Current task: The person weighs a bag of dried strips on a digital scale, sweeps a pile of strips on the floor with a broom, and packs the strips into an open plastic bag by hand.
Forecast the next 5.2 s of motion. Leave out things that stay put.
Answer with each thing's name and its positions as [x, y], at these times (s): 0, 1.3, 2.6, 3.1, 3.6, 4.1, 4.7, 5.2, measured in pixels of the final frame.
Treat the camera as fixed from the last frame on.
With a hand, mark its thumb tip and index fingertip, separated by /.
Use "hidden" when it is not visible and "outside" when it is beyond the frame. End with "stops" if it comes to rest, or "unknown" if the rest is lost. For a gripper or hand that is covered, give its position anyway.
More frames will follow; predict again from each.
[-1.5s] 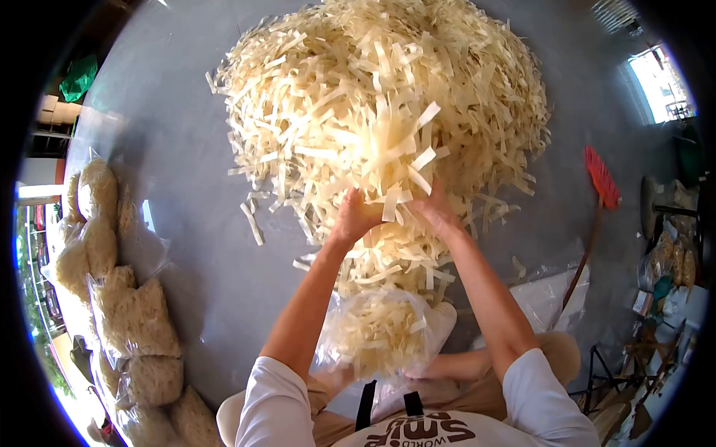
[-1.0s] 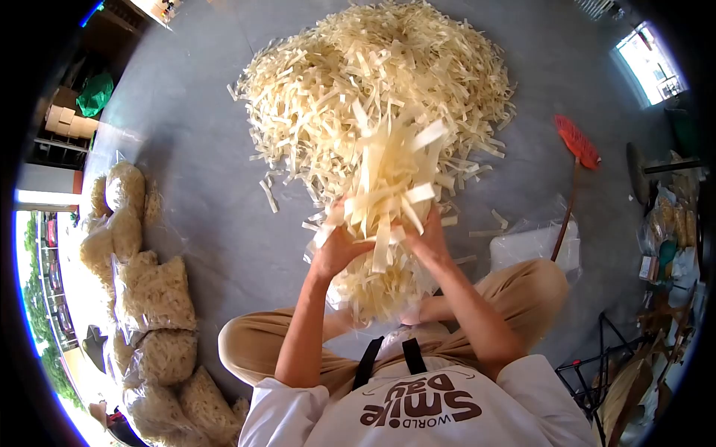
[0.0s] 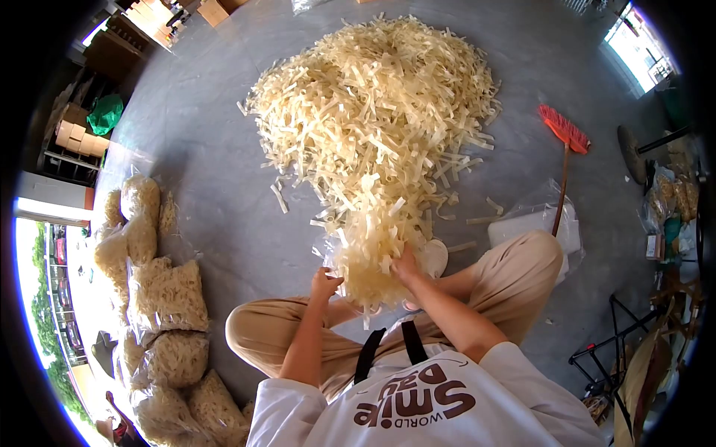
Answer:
clear plastic bag of dried strips: [369, 274] [371, 235] [343, 220] [300, 216] [296, 225] [296, 234] stops
left hand: [334, 277]/[329, 273] [314, 266]/[313, 267] [241, 227]/[245, 229] [221, 193]/[224, 196] [231, 199]/[226, 197] [232, 190]/[220, 177] [385, 236]/[390, 224] [381, 273]/[374, 277]
right hand: [387, 257]/[398, 237] [393, 254]/[391, 233] [407, 199]/[416, 206] [351, 206]/[367, 208] [393, 309]/[393, 311] [394, 306]/[396, 305] [450, 217]/[453, 209] [462, 199]/[463, 201]

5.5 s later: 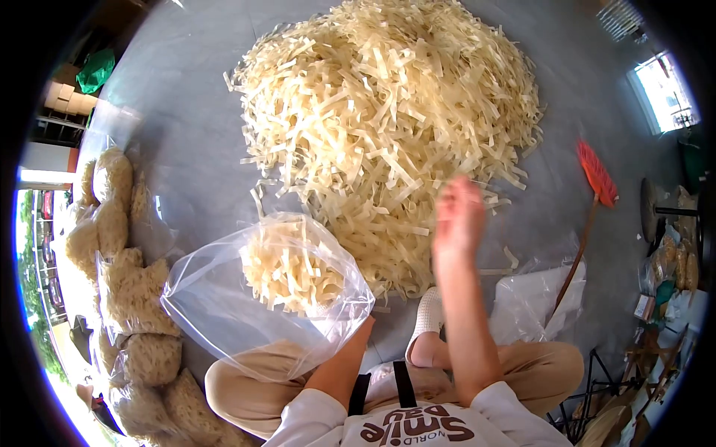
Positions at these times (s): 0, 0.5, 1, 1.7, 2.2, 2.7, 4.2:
bunch of pale dried strips: hidden hidden [385, 210] [308, 298] hidden hidden hidden
left hand: [371, 300]/[360, 292] [374, 261]/[361, 256] [384, 234]/[369, 234] [307, 344]/[285, 317] [305, 338]/[312, 328] [351, 313]/[347, 305] [354, 342]/[358, 340]
right hand: [459, 178]/[456, 177] [425, 175]/[452, 164] [395, 228]/[404, 211] [334, 357]/[352, 301] [404, 273]/[396, 253] [426, 278]/[433, 262] [428, 311]/[436, 291]

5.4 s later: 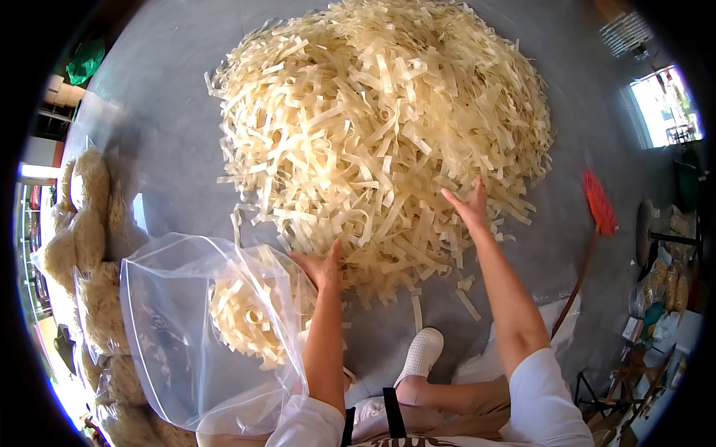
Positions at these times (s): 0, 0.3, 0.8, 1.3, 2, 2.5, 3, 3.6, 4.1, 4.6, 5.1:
clear plastic bag of dried strips: [224, 326] [224, 326] [224, 326] [224, 326] [233, 343] [215, 335] [225, 323] stops
bunch of pale dried strips: hidden [378, 215] [401, 217] [184, 410] hidden hidden hidden hidden hidden hidden hidden
small bunch of pale dried strips: hidden hidden hidden hidden hidden hidden hidden [407, 287] [405, 275] outside hidden
left hand: [340, 242]/[286, 251] [381, 243]/[326, 213] [412, 258]/[385, 213] [292, 430]/[125, 363] [157, 343]/[133, 334] [114, 347]/[123, 348] outside [371, 313]/[338, 274] [402, 301]/[397, 266] outside [373, 435]/[383, 424]
right hand: [447, 191]/[479, 174] [388, 203]/[423, 175] [414, 239]/[416, 216] outside/[219, 361] [273, 368]/[264, 345] [256, 351]/[267, 343] [424, 261]/[439, 237] [458, 283]/[483, 294] [408, 272]/[411, 262] outside [402, 316]/[403, 289]

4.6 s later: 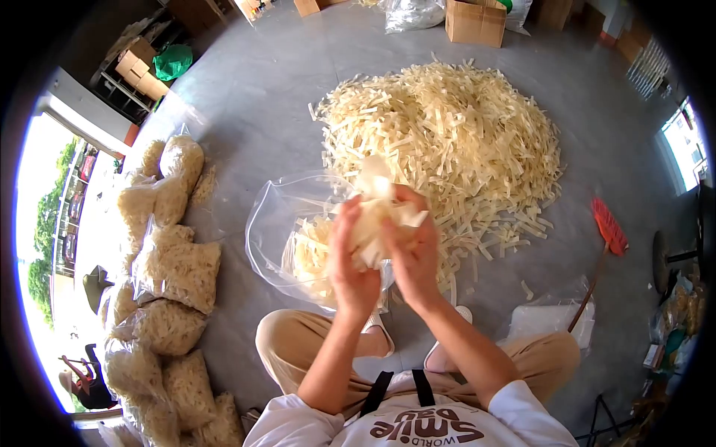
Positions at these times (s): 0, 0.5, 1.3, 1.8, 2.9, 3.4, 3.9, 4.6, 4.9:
large bunch of pale dried strips: hidden hidden hidden hidden hidden hidden [453, 223] [435, 215] [454, 207]
left hand: [375, 243]/[356, 209] [425, 284]/[434, 263] [411, 256]/[387, 242] [407, 242]/[384, 244] [409, 241]/[387, 244] [408, 240]/[385, 245] [408, 241]/[381, 247] [429, 247]/[420, 236] [450, 247]/[438, 228]
right hand: [385, 219]/[391, 192] [445, 224]/[445, 213] [402, 141]/[418, 119] [391, 155]/[399, 133] [458, 138]/[474, 136] [444, 185]/[452, 183] [500, 193]/[525, 191] [449, 218]/[453, 211] [473, 213]/[478, 201]

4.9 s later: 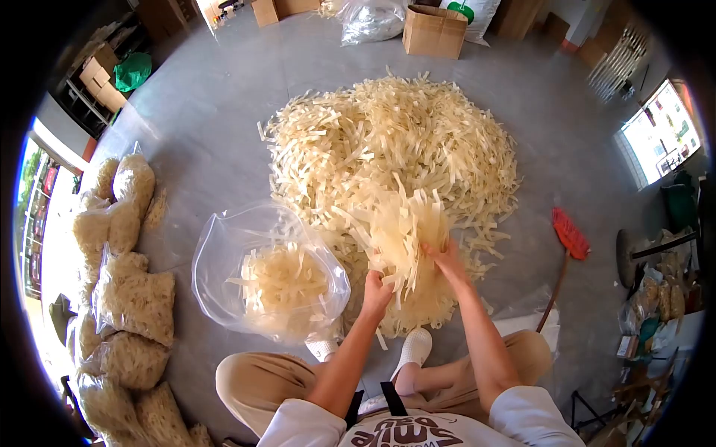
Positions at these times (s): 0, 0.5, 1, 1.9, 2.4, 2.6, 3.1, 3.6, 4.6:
clear plastic bag of dried strips: [272, 276] [272, 276] [272, 276] [276, 298] [272, 288] [273, 289] [257, 285] stops
large bunch of pale dried strips: [403, 237] [339, 180] [287, 279] [250, 291] hidden hidden hidden hidden hidden
left hand: [400, 279]/[388, 258] [333, 263]/[282, 191] [285, 328]/[265, 278] [204, 284]/[208, 284] [179, 302]/[182, 297] [179, 301]/[181, 296] [170, 297]/[172, 294] [281, 338]/[274, 329] [390, 297]/[359, 288]
right hand: [423, 244]/[429, 229] [376, 192]/[389, 152] [303, 263]/[309, 247] [267, 313]/[264, 280] [303, 271]/[306, 249] [320, 262]/[328, 250] [295, 285]/[318, 283] [407, 242]/[419, 226] [432, 264]/[445, 262]

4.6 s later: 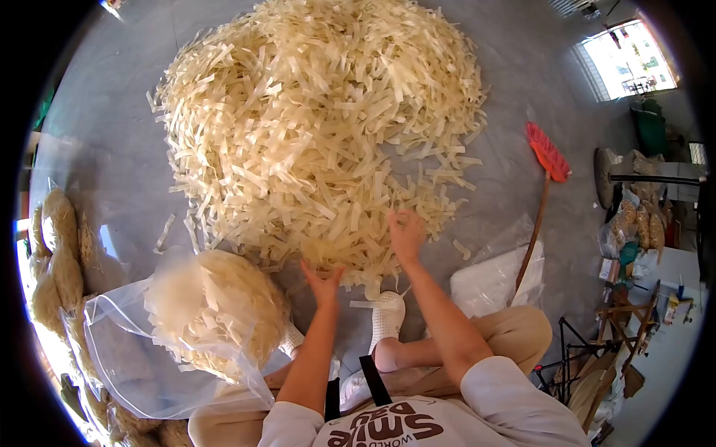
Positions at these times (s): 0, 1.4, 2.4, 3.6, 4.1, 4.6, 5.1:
bunch of pale dried strips: [358, 244] [336, 294] hidden hidden hidden hidden hidden
bunch of pale dried strips: hidden hidden hidden hidden [287, 192] [286, 178] [296, 205]
left hand: [343, 267]/[304, 260] [323, 346]/[253, 320] [177, 446]/[159, 433] [282, 226]/[247, 243] [271, 226]/[257, 235] [300, 215]/[281, 203] [321, 264]/[293, 231]
right hand: [388, 218]/[405, 210] [326, 354]/[355, 270] [219, 346]/[196, 311] [268, 169]/[259, 127] [309, 173]/[317, 131] [296, 194]/[316, 162] [332, 228]/[342, 186]

